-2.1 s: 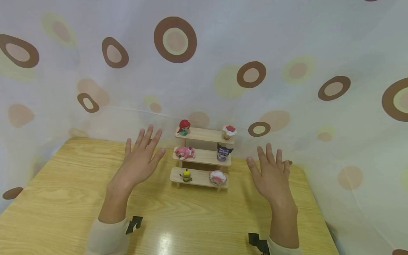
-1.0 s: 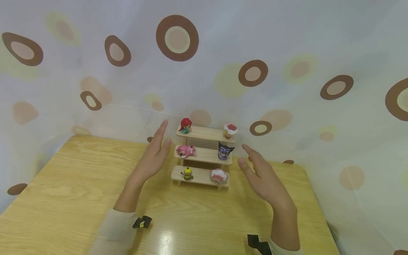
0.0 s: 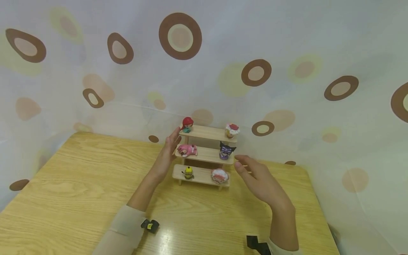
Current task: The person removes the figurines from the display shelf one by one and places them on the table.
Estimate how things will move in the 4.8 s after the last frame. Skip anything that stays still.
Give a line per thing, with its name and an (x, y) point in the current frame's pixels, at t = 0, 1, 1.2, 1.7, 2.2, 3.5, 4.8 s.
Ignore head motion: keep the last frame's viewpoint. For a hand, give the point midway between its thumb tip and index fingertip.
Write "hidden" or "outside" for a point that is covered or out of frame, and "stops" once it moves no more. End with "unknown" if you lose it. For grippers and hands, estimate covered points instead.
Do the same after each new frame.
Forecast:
pink and white figurine: (220, 176) (219, 176) (219, 175) (209, 183) (192, 196) (179, 205) (179, 206)
right hand: (237, 159) (220, 172) (220, 173) (210, 181) (193, 194) (184, 205) (194, 170)

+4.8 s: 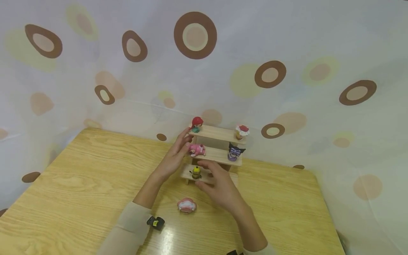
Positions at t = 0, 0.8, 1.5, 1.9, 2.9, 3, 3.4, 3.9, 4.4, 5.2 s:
small yellow figurine: (196, 172) (196, 173) (200, 177) (209, 185) (209, 206) stops
right hand: (202, 170) (200, 170) (204, 176) (212, 184) (216, 204) (215, 205) (213, 209) stops

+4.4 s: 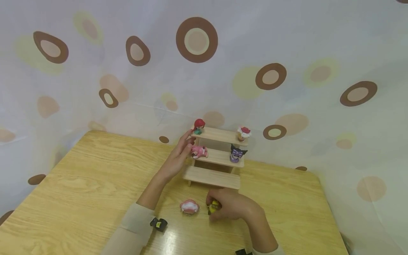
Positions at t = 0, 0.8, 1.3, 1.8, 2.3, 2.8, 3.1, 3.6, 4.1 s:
right hand: (213, 209) (212, 210) (213, 210) (212, 209) (211, 208) (212, 204) (216, 192) (231, 174) (245, 161)

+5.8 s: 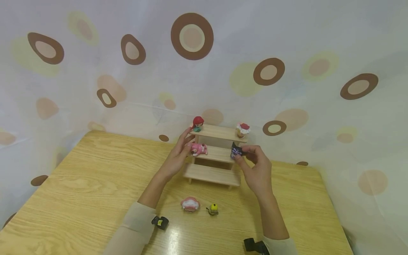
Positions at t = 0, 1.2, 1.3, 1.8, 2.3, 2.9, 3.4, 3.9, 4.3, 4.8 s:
black and purple figurine: (237, 152) (240, 180) (238, 184) (232, 198) (234, 207) stops
right hand: (242, 152) (244, 175) (241, 177) (234, 190) (235, 199) (237, 204) (236, 204) (236, 203) (235, 199) (231, 182)

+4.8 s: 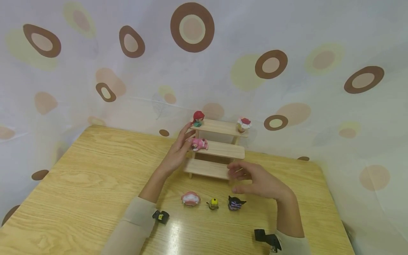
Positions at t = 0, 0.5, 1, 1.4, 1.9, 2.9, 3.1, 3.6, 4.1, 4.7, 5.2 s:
lying pink bear figurine: (199, 144) (199, 144) (200, 144) (204, 145) (205, 145) (207, 148) (207, 149) (207, 148) (210, 148) (222, 148) (239, 148)
right hand: (232, 177) (226, 158) (225, 156) (222, 155) (218, 152) (218, 150) (218, 149) (215, 149) (218, 148) (231, 148) (247, 149)

